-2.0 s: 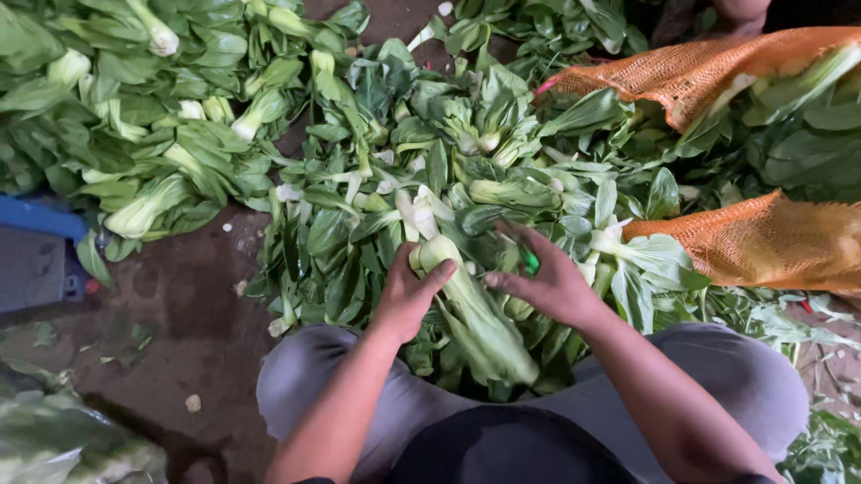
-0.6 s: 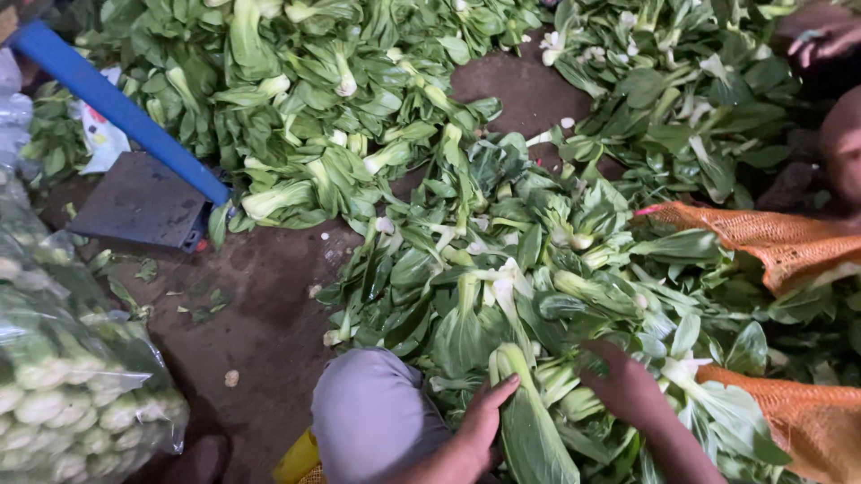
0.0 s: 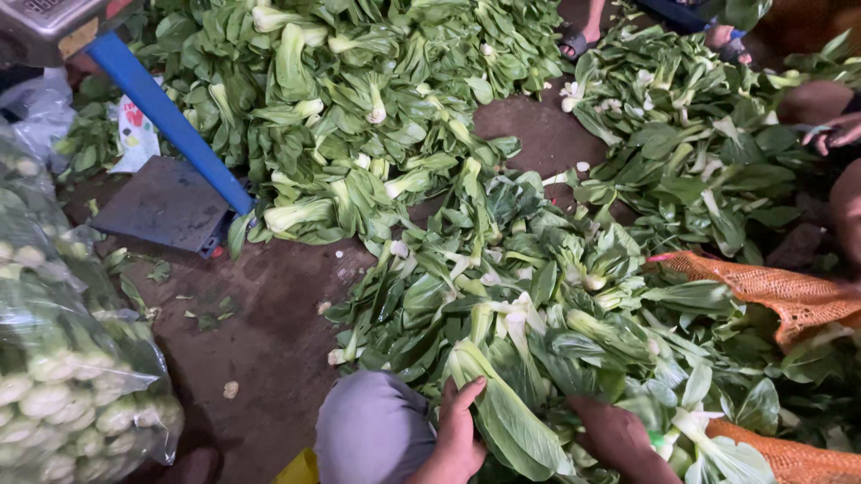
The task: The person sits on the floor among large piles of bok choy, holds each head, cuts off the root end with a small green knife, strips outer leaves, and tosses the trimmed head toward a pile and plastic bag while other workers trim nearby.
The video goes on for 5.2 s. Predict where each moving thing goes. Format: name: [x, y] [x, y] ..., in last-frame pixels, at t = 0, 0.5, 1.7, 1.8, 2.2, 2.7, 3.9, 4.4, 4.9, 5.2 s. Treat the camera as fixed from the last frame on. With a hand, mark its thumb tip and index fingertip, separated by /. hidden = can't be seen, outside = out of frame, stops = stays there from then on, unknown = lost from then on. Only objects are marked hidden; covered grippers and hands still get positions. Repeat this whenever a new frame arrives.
small green-handled knife: [657, 440] hidden [582, 424] [577, 427] [587, 424] [598, 428] [579, 453] [611, 439] [611, 413] [602, 430]
large bok choy head: [503, 410] [522, 403] hidden hidden hidden hidden hidden hidden hidden hidden
pale-stemmed bok choy head: hidden hidden [557, 395] [556, 398] [554, 411] [556, 404] [542, 432] [547, 425] [564, 439] [532, 446]
left hand: [478, 382]/[472, 364] [492, 350]/[490, 348] [563, 419]/[554, 366] [562, 425]/[552, 371] [567, 436]/[552, 386] [558, 439]/[550, 373] [531, 447]/[546, 412] [540, 432]/[546, 385] [527, 382]/[509, 354] [521, 436]/[523, 421]
right hand: [580, 436]/[568, 397] [637, 414]/[645, 392] [596, 448]/[590, 395] [588, 446]/[585, 394] [604, 439]/[597, 396] [568, 421]/[576, 394] [598, 474]/[582, 421] [595, 437]/[594, 410] [582, 412]/[572, 412] [576, 435]/[575, 416]

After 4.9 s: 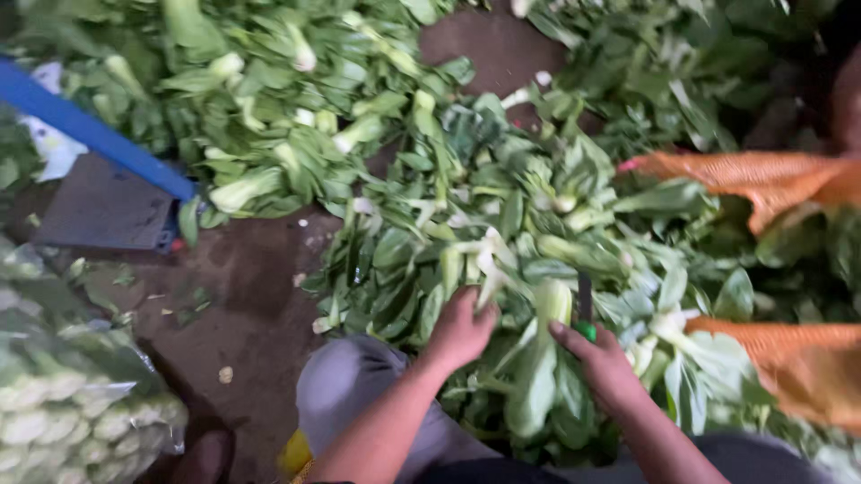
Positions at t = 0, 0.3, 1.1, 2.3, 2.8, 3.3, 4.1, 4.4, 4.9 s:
small green-handled knife: [585, 320] [579, 337] hidden [571, 354] [584, 339] [587, 340] [563, 323] [578, 314] [547, 344]
pale-stemmed bok choy head: [543, 352] [517, 364] hidden hidden hidden hidden hidden hidden hidden
small bok choy head: hidden hidden [579, 375] [535, 341] [528, 349] [517, 355] [519, 334] [521, 339] [485, 362]
left hand: [501, 307]/[482, 283] [506, 357]/[509, 342] [445, 234]/[442, 206] [541, 354]/[531, 306] [547, 359]/[531, 315] [532, 365]/[531, 334] [529, 348]/[521, 303] [526, 341]/[528, 311] [504, 345]/[515, 328]
right hand: [557, 325]/[550, 325] [554, 347]/[553, 329] [611, 367]/[595, 327] [589, 374]/[576, 323] [588, 348]/[587, 324] [558, 354]/[548, 317] [534, 334]/[555, 306] [548, 330]/[542, 318] [534, 353]/[536, 327]

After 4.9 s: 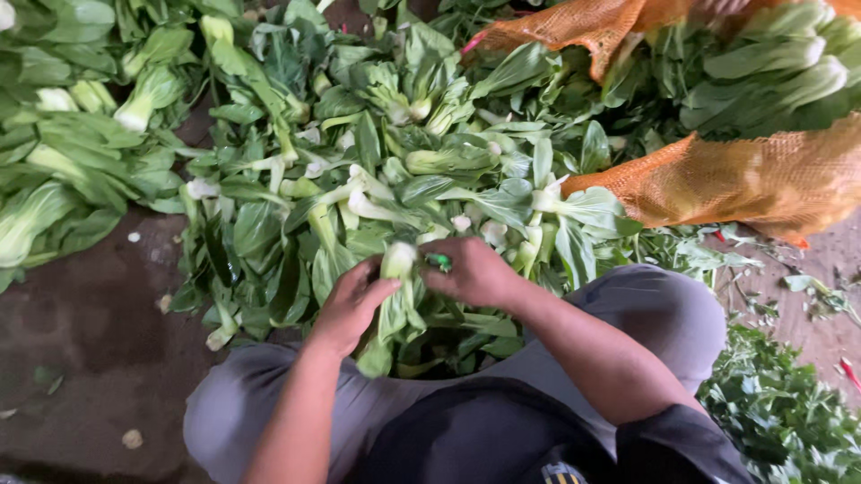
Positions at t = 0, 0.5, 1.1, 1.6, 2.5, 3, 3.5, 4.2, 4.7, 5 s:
small green-handled knife: [436, 261] [459, 218] [509, 143] [505, 154] [453, 227] [439, 239] [452, 219] [448, 233] [466, 233] [459, 252]
small bok choy head: [394, 296] [359, 283] [419, 280] outside hidden hidden hidden hidden hidden hidden
slender bok choy head: [449, 161] [449, 161] [470, 143] [478, 180] [403, 222] [410, 235] [397, 232] [422, 259] [453, 275] [434, 295]
left hand: [394, 281]/[401, 258] [347, 261]/[361, 246] [388, 245]/[394, 248] outside [422, 235]/[392, 202] [434, 250]/[400, 222] [423, 246]/[389, 221] [400, 241]/[394, 227] [369, 218]/[325, 188] [417, 276]/[427, 267]
right hand: [425, 276]/[421, 248] [450, 230]/[450, 216] [508, 160]/[506, 138] [493, 179]/[498, 172] [472, 235]/[449, 201] [457, 249]/[430, 211] [444, 234]/[431, 207] [426, 267]/[415, 227] [449, 270]/[432, 242] [445, 277]/[438, 250]

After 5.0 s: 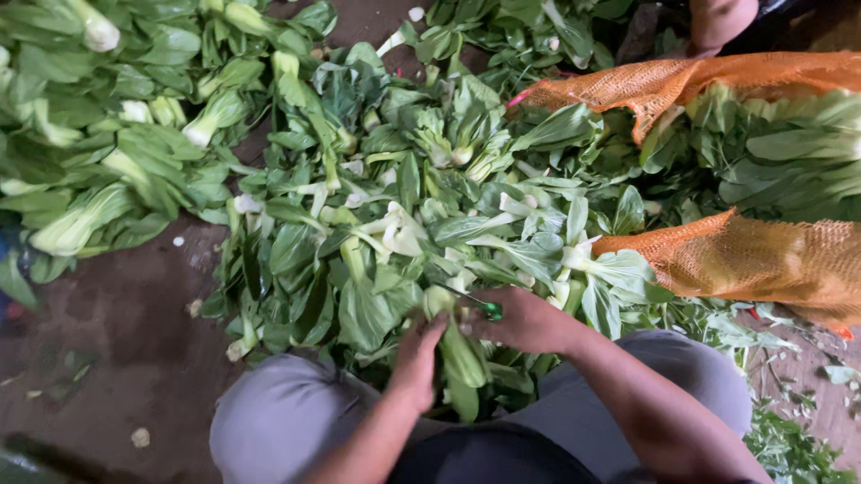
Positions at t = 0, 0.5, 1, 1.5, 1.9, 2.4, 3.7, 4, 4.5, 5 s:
small green-handled knife: [484, 307] [566, 236] [618, 192] [627, 202] [557, 319] [530, 293] [502, 315] [499, 317] [508, 307] [593, 256]
long-leaved bok choy head: [554, 129] [554, 129] [562, 136] [540, 208] [415, 278] [426, 286] [445, 312] [459, 317] [484, 333] [478, 349]
left hand: [439, 322]/[449, 313] [279, 45]/[293, 36] [415, 189]/[403, 164] [461, 247]/[458, 244] [401, 266]/[387, 250] [451, 298]/[410, 262] [476, 345]/[436, 287] [470, 355]/[449, 303] [422, 246]/[424, 240] [469, 319]/[482, 321]
right hand: [468, 330]/[464, 301] [605, 146]/[629, 118] [570, 158]/[578, 144] [616, 199]/[596, 194] [525, 278]/[524, 281] [534, 304]/[527, 267] [477, 335]/[466, 290] [458, 352]/[453, 300] [483, 330]/[483, 285] [573, 262]/[578, 231]

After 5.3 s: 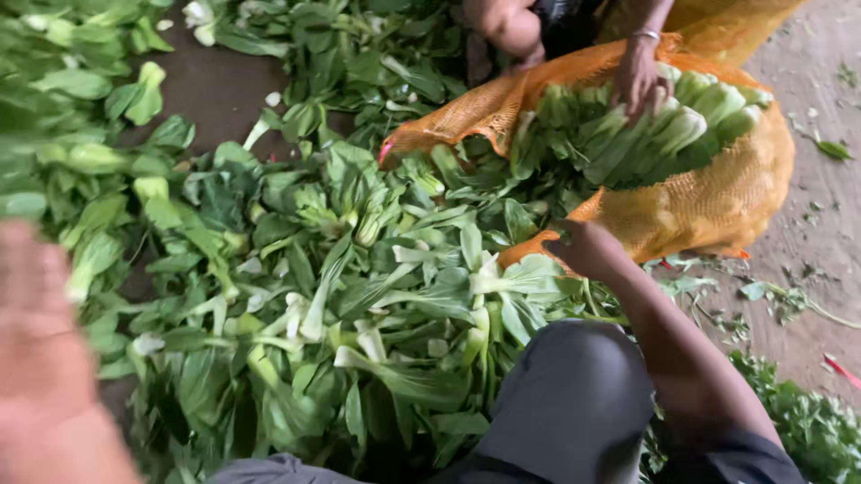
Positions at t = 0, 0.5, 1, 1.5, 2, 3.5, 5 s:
small green-handled knife: [567, 251] [645, 204] [673, 160] [634, 119] [435, 366] [416, 376] [396, 333]
plump bok choy head: hidden [684, 139] [684, 139] [582, 126] [382, 337] [384, 377] [362, 362]
thick bok choy head: hidden [655, 117] [655, 117] [550, 134] [343, 331] stops
left hand: outside/[29, 279] [219, 331]/[224, 304] [273, 326]/[264, 305] [294, 317]/[283, 295] [289, 342]/[269, 325] [397, 403]/[365, 352] [354, 335]/[328, 300]
right hand: [545, 246]/[555, 226] [617, 201]/[615, 180] [630, 167]/[620, 145] [600, 135]/[602, 110] [415, 401]/[356, 381] [436, 375]/[407, 347] [376, 364]/[361, 298]

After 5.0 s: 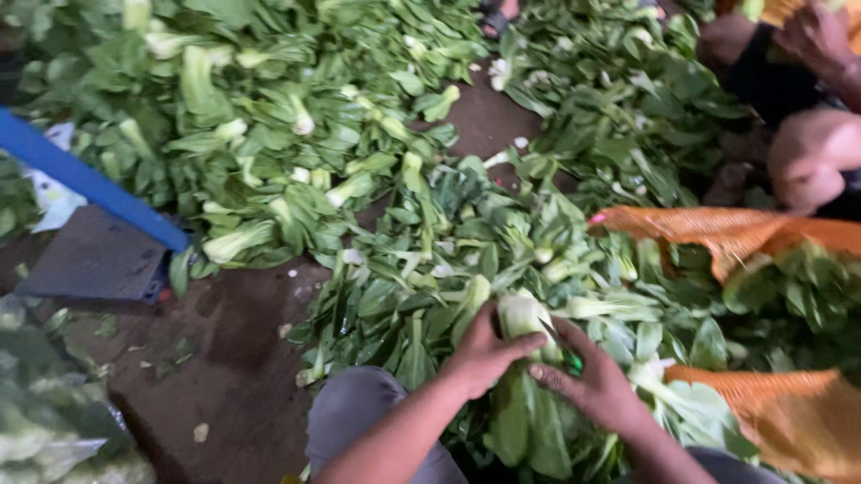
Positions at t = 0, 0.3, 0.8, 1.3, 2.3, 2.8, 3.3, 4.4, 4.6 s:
small green-handled knife: [569, 359] [623, 366] [614, 355] [697, 344] [656, 354] [570, 373] [573, 375] [617, 349] [654, 328]
plump bok choy head: [527, 363] [579, 389] [573, 376] hidden hidden hidden hidden hidden hidden
thick bok choy head: [509, 335] [509, 335] [509, 335] [509, 335] [505, 304] [529, 339] [540, 358] [570, 370] [614, 346]
left hand: [541, 337]/[522, 302] [525, 325]/[532, 336] [537, 341]/[554, 343] [433, 72]/[454, 93] [512, 294]/[491, 260] [539, 360]/[509, 308] [548, 376]/[524, 338] [550, 291]/[544, 266] [581, 299]/[576, 277]
right hand: [540, 371]/[553, 315] [595, 393]/[596, 359] [590, 363]/[588, 359] [664, 348]/[667, 334] [632, 347]/[639, 327] [590, 383]/[577, 340] [584, 387]/[572, 345] [577, 358]/[609, 327] [611, 335]/[641, 315]

